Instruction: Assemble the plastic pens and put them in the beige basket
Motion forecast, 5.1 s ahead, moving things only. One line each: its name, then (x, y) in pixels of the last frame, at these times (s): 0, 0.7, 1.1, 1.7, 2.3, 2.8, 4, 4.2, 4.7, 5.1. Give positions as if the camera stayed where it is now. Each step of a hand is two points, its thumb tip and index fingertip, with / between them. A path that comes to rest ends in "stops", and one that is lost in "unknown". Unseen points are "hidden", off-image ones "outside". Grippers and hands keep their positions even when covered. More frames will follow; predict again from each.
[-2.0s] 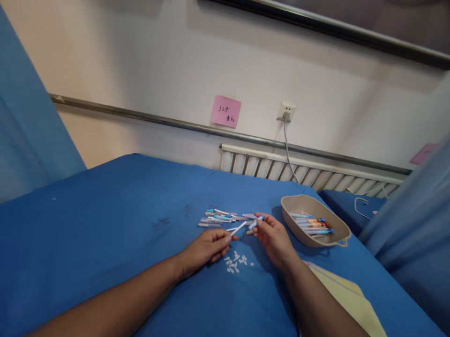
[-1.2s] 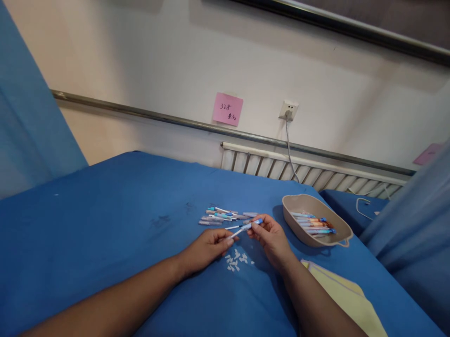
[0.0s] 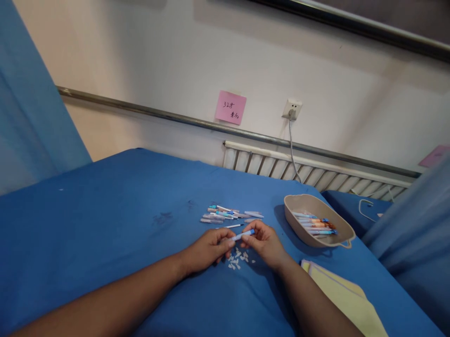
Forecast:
pale grey pen barrel with refill: (229, 241) (226, 241) (226, 239) (223, 233) (227, 239) (225, 228) (210, 217) (218, 224) (226, 225) (230, 230)
light blue pen top section: (246, 234) (246, 235) (246, 235) (247, 234) (246, 237) (260, 225) (244, 244) stops
left hand: (238, 241)/(238, 247) (236, 244)/(239, 245) (236, 238)/(236, 233) (235, 233)/(229, 232) (235, 244)/(240, 243) (232, 230)/(230, 233) (219, 223)/(214, 229) (231, 230)/(225, 237) (230, 228)/(230, 233) (233, 230)/(231, 239)
right hand: (242, 236)/(245, 234) (241, 236)/(244, 239) (240, 238)/(240, 238) (240, 235)/(241, 236) (239, 239)/(240, 239) (253, 224)/(254, 225) (250, 229)/(244, 223) (243, 239)/(232, 224) (255, 220)/(250, 223) (258, 218)/(257, 224)

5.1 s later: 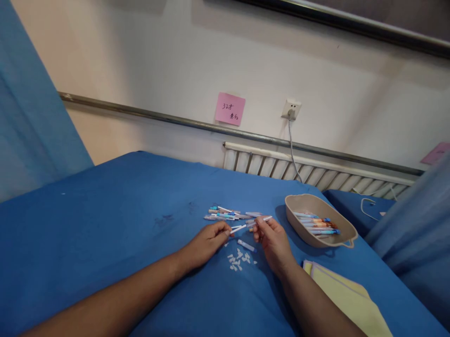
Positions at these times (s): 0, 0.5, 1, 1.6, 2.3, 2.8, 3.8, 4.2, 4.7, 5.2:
pale grey pen barrel with refill: (231, 231) (230, 233) (225, 237) (224, 237) (222, 232) (221, 231) (228, 233) (230, 234) (227, 226) (234, 233)
pale pinkish-white pen top section: (263, 220) (261, 222) (251, 237) (245, 238) (243, 235) (242, 235) (240, 236) (240, 237) (245, 231) (251, 226)
left hand: (234, 232)/(232, 240) (233, 234)/(234, 242) (232, 241)/(232, 236) (231, 243)/(231, 239) (232, 234)/(226, 233) (233, 233)/(226, 232) (232, 228)/(228, 235) (232, 230)/(229, 237) (231, 236)/(229, 228) (232, 238)/(230, 236)
right hand: (259, 218)/(257, 224) (256, 220)/(255, 225) (242, 239)/(244, 238) (242, 241)/(238, 239) (242, 238)/(237, 236) (242, 238)/(237, 236) (242, 238)/(240, 242) (242, 239)/(239, 241) (246, 232)/(245, 227) (245, 231)/(249, 224)

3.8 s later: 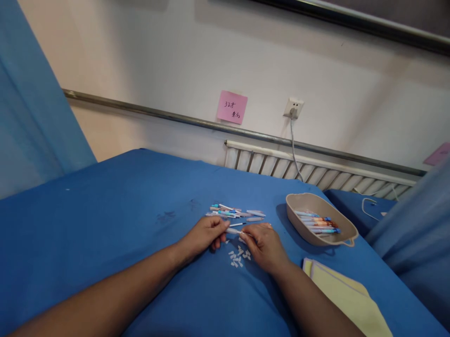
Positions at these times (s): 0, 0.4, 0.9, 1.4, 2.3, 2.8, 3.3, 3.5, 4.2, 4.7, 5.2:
pale grey pen barrel with refill: (229, 230) (231, 231) (228, 223) (235, 229) (276, 206) (306, 205) (306, 211) hidden hidden hidden hidden
pale pinkish-white pen top section: (240, 233) (241, 234) (246, 228) (252, 223) (295, 202) (324, 202) hidden hidden hidden hidden hidden
left hand: (233, 225)/(229, 232) (233, 227)/(230, 234) (232, 233)/(230, 225) (233, 234)/(231, 232) (239, 237)/(237, 236) (239, 237)/(236, 235) (237, 238)/(235, 237) (236, 238)/(234, 236) (219, 215)/(216, 222) (222, 222)/(224, 220) (220, 220)/(223, 221)
right hand: (243, 235)/(241, 238) (243, 236)/(240, 238) (247, 229)/(246, 224) (246, 228)/(250, 222) (282, 202)/(280, 209) (312, 199)/(314, 201) (314, 199)/(315, 205) (309, 206)/(312, 212) (252, 221)/(250, 223) (266, 213)/(266, 216) (266, 212)/(263, 213)

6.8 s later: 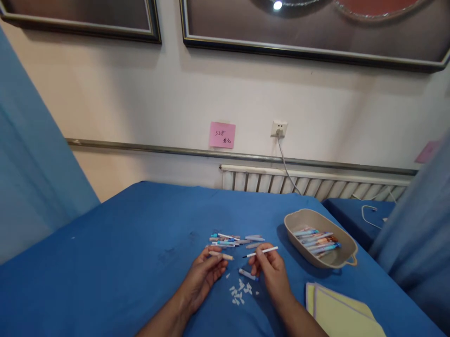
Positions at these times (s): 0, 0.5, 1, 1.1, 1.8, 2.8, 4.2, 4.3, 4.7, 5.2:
peach pen barrel: (222, 256) (225, 256) (223, 254) (223, 254) (222, 256) (223, 255) (222, 265) stops
white ink refill with dark tip: (260, 253) (259, 252) (258, 252) (258, 252) (258, 252) (261, 244) (246, 265) (246, 265) (241, 265) (260, 255)
left hand: (225, 256)/(220, 250) (228, 257)/(224, 254) (224, 258)/(231, 246) (224, 258)/(230, 245) (222, 257)/(224, 257) (227, 254)/(220, 255) (239, 268)/(239, 269) (239, 267)/(238, 269) (234, 261)/(236, 265) (237, 266)/(235, 265)
right hand: (257, 249)/(256, 254) (257, 249)/(256, 255) (255, 248)/(254, 254) (255, 249)/(254, 254) (254, 249)/(254, 254) (259, 245)/(255, 252) (237, 269)/(240, 275) (237, 270)/(238, 275) (238, 266)/(233, 269) (260, 248)/(252, 260)

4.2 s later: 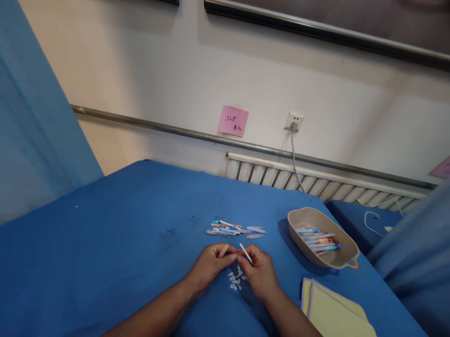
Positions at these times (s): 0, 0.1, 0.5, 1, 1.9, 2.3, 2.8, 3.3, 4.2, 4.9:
peach pen barrel: (223, 251) (223, 251) (221, 250) (221, 249) (222, 251) (221, 250) (226, 250) (231, 253) (234, 255) (236, 259)
white ink refill with dark tip: (246, 254) (246, 253) (241, 253) (262, 246) (254, 246) (251, 248) (261, 243) (261, 244) (244, 243) (245, 248)
left hand: (240, 256)/(239, 256) (240, 255)/(238, 256) (235, 248)/(235, 252) (237, 253)/(235, 252) (237, 255)/(236, 255) (237, 253)/(235, 251) (237, 252)/(237, 254) (236, 251)/(236, 264) (238, 252)/(242, 260) (240, 257)/(244, 266)
right hand: (237, 256)/(238, 262) (237, 257)/(237, 262) (239, 254)/(233, 256) (263, 239)/(253, 250) (255, 243)/(246, 248) (246, 248)/(240, 251) (256, 243)/(250, 243) (256, 244)/(250, 247) (259, 242)/(254, 238) (252, 248)/(249, 235)

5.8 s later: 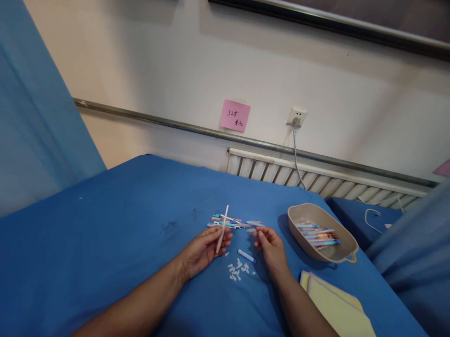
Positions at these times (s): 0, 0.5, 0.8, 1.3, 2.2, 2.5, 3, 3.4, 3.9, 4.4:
light blue pen top section: (246, 256) (246, 256) (244, 253) (251, 244) (264, 230) (264, 230) (253, 237) (250, 241) stops
peach pen barrel: (220, 241) (219, 239) (220, 240) (223, 243) (234, 249) (233, 249) (234, 250) (234, 251) (231, 257) (226, 261)
white ink refill with dark tip: (225, 218) (225, 218) (225, 218) (232, 224) (248, 242) (247, 241) hidden hidden hidden hidden
left hand: (225, 231)/(228, 230) (224, 232)/(226, 228) (224, 232)/(227, 229) (230, 236)/(231, 237) (240, 250)/(238, 254) (240, 251)/(238, 253) (240, 251)/(239, 254) (239, 251)/(239, 258) (236, 249)/(239, 262) (235, 248)/(239, 266)
right hand: (258, 230)/(256, 230) (258, 230)/(256, 230) (245, 251)/(246, 249) (251, 240)/(250, 236) (269, 228)/(267, 227) (269, 228)/(268, 226) (256, 235)/(257, 234) (251, 241)/(250, 237) (250, 245)/(249, 240) (249, 247)/(249, 241)

